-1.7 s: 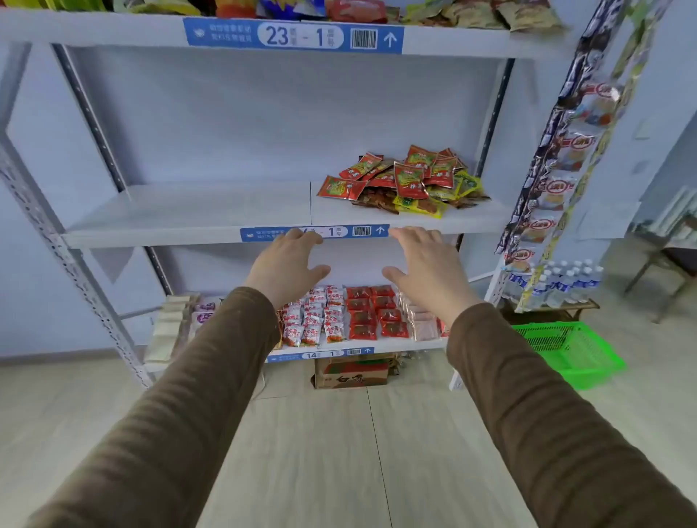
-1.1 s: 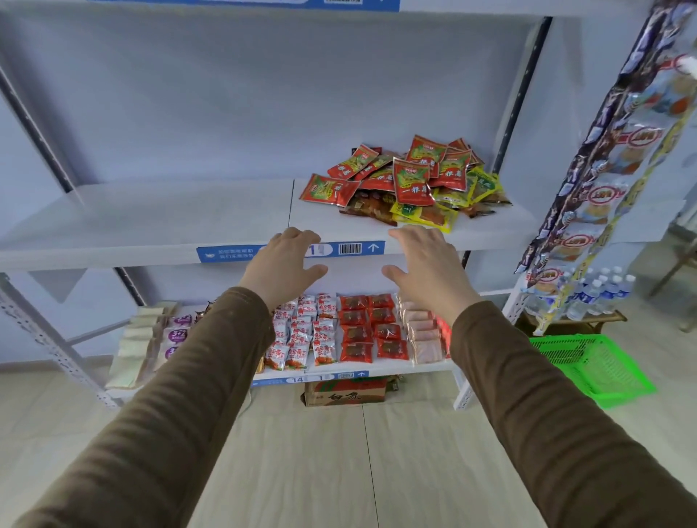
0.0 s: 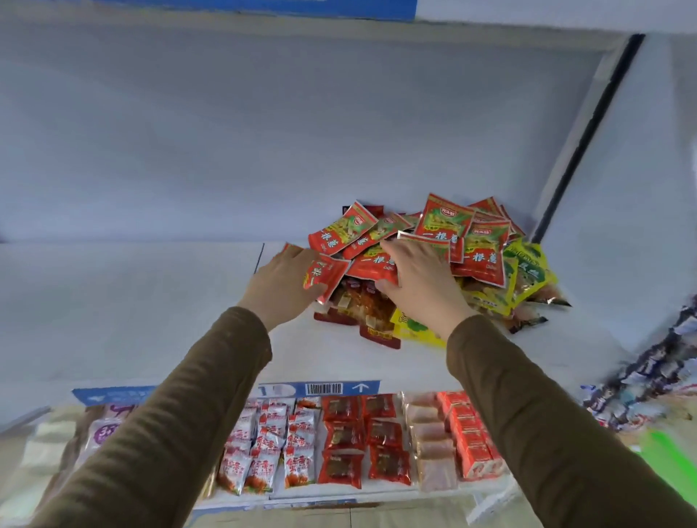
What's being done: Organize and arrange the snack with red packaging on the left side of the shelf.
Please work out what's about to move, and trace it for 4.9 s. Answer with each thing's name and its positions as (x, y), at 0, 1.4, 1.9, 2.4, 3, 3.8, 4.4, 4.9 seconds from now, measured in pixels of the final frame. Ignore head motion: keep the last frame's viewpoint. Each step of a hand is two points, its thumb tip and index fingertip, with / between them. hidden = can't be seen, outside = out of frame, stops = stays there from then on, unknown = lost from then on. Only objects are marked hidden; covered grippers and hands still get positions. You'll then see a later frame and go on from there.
stack of red snack packets: (323, 274) (311, 275) (312, 283) (310, 244) (321, 238) (325, 227) (316, 222) (397, 263)
left hand: (329, 281)/(320, 252) (314, 271)/(284, 234) (288, 261)/(285, 258) (313, 209)/(306, 210) (325, 232)/(320, 226) (330, 219)/(327, 224) (321, 212)/(317, 216) (400, 257)/(395, 252)
right hand: (376, 277)/(384, 236) (352, 225)/(360, 214) (345, 203)/(346, 206) (321, 183)/(317, 197) (332, 203)/(332, 208) (365, 204)/(357, 202) (393, 193)/(389, 188) (442, 267)/(455, 269)

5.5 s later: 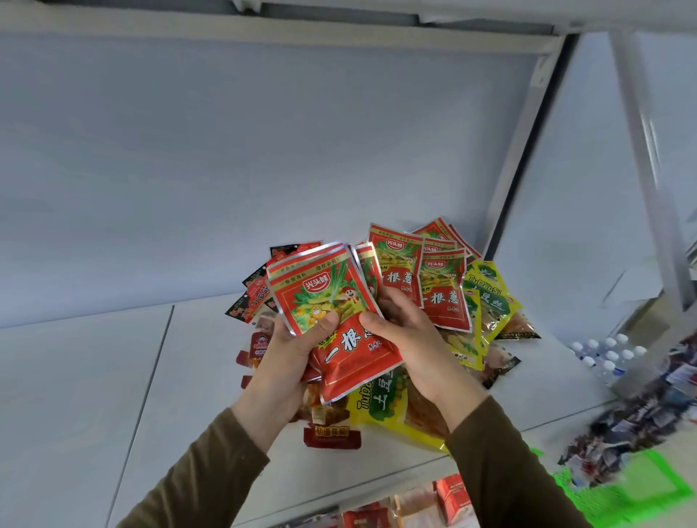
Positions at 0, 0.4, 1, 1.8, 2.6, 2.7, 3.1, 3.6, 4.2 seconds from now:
stack of red snack packets: (332, 318) (302, 296) (289, 296) (300, 298) (208, 291) (156, 303) outside outside outside
left hand: (336, 316)/(325, 299) (303, 291)/(306, 290) (288, 290)/(294, 291) (300, 291)/(301, 291) (183, 279)/(203, 288) (105, 279)/(158, 290) outside outside outside
right hand: (360, 314)/(366, 289) (371, 250)/(372, 251) (376, 259)/(410, 220) (410, 288)/(463, 243) (224, 290)/(243, 268) (173, 301)/(197, 282) outside outside outside

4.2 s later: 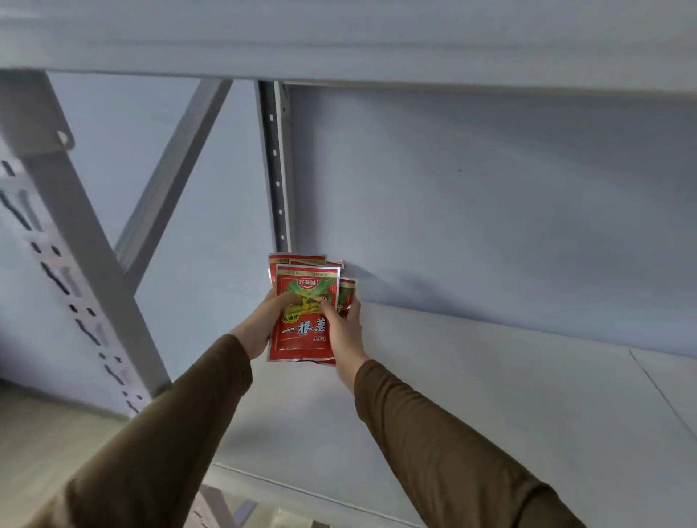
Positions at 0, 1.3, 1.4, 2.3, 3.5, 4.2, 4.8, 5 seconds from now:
stack of red snack packets: (306, 311) (303, 337) (303, 339) (301, 337) hidden hidden hidden hidden
left hand: (304, 294)/(300, 294) (298, 283)/(291, 288) (298, 285)/(291, 288) (410, 322)/(402, 290) outside outside outside outside
right hand: (319, 294)/(339, 292) (316, 300)/(347, 301) (316, 302)/(347, 302) (427, 338)/(448, 314) outside outside outside outside

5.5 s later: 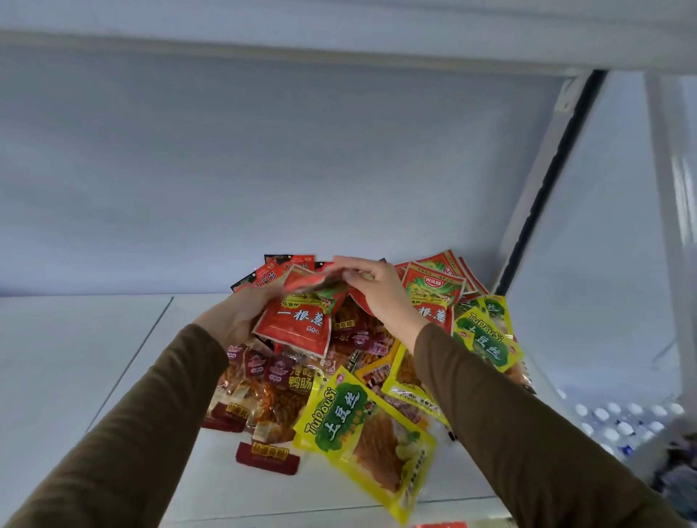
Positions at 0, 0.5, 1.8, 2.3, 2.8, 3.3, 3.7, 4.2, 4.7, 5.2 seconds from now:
stack of red snack packets: (302, 314) (307, 313) (373, 275) (342, 270) (346, 263) (338, 272) (345, 275) (326, 266) (204, 294) outside
left hand: (291, 283)/(292, 298) (301, 287)/(305, 286) (390, 278)/(377, 280) (355, 269)/(349, 272) (360, 256)/(354, 263) (348, 277)/(346, 277) (357, 279)/(351, 282) (332, 267)/(330, 275) (193, 288)/(210, 286) outside
right hand: (347, 275)/(332, 268) (336, 308)/(334, 283) (420, 302)/(460, 279) (419, 266)/(444, 249) (352, 261)/(366, 247) (432, 274)/(502, 271) (408, 276)/(422, 272) (384, 245)/(377, 247) (215, 279)/(229, 269) outside/(42, 301)

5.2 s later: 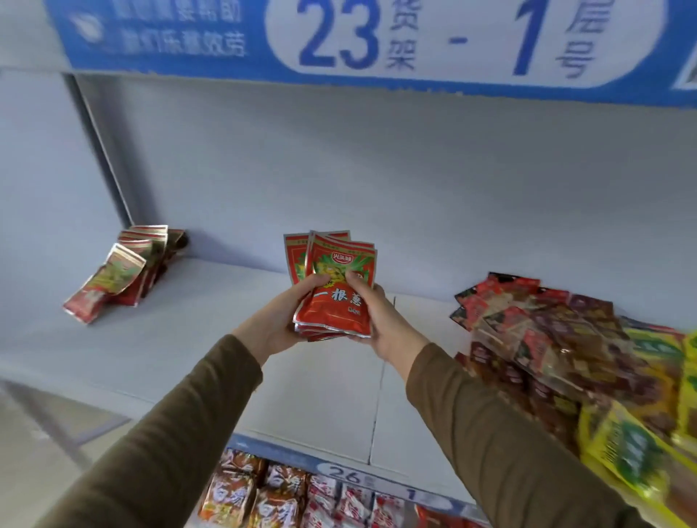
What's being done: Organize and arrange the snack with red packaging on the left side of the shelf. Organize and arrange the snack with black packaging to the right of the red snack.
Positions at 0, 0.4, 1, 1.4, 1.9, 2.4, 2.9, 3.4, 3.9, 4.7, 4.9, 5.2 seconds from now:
stack of red snack packets: (334, 285) (249, 273) (211, 281) (205, 282) (210, 265) stops
bunch of clear snack packets with black and red tops: (501, 314) (501, 314) (501, 314) (501, 314) (501, 314) (501, 314) (501, 314) (501, 314) (501, 314) (524, 340) stops
left hand: (333, 279)/(334, 287) (233, 263)/(233, 273) (190, 261)/(176, 248) (187, 259)/(162, 236) (194, 252)/(178, 220) (247, 278)/(250, 241) (379, 324)/(384, 279) (484, 344)/(487, 296) (549, 350)/(545, 306) (528, 334)/(469, 279) (526, 328)/(463, 296) (534, 316)/(495, 318)
right hand: (342, 273)/(351, 283) (242, 258)/(268, 263) (182, 254)/(208, 256) (180, 254)/(209, 253) (192, 252)/(230, 249) (264, 285)/(285, 257) (392, 330)/(410, 291) (494, 348)/(512, 313) (586, 353)/(596, 319) (529, 347)/(532, 310) (533, 341)/(538, 311) (531, 328)/(538, 306)

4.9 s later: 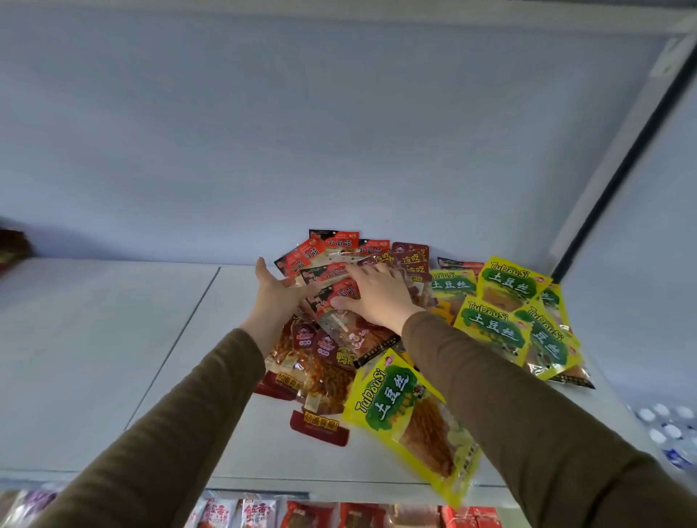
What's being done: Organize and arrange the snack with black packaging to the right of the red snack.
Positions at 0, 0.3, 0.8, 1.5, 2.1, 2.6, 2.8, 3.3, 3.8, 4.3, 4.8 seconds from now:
bunch of clear snack packets with black and red tops: (335, 299) (337, 299) (313, 287) (278, 268) (241, 287) (275, 277) (274, 283) (272, 282) (267, 283) (252, 281) (265, 297)
left hand: (321, 284)/(267, 260) (320, 272)/(301, 277) (303, 278)/(302, 276) (284, 275)/(282, 265) (245, 289)/(241, 283) (234, 245)/(276, 266) (281, 271)/(284, 275) (270, 282)/(266, 273) (266, 283)/(261, 274) (244, 277)/(246, 275) (243, 281)/(262, 294)
right hand: (330, 297)/(349, 263) (330, 283)/(352, 258) (357, 271)/(360, 250) (303, 235)/(305, 235) (300, 288)/(327, 254) (275, 259)/(300, 242) (281, 263)/(285, 253) (355, 250)/(365, 237) (345, 240)/(350, 243) (315, 177)/(312, 178) (258, 254)/(265, 258)

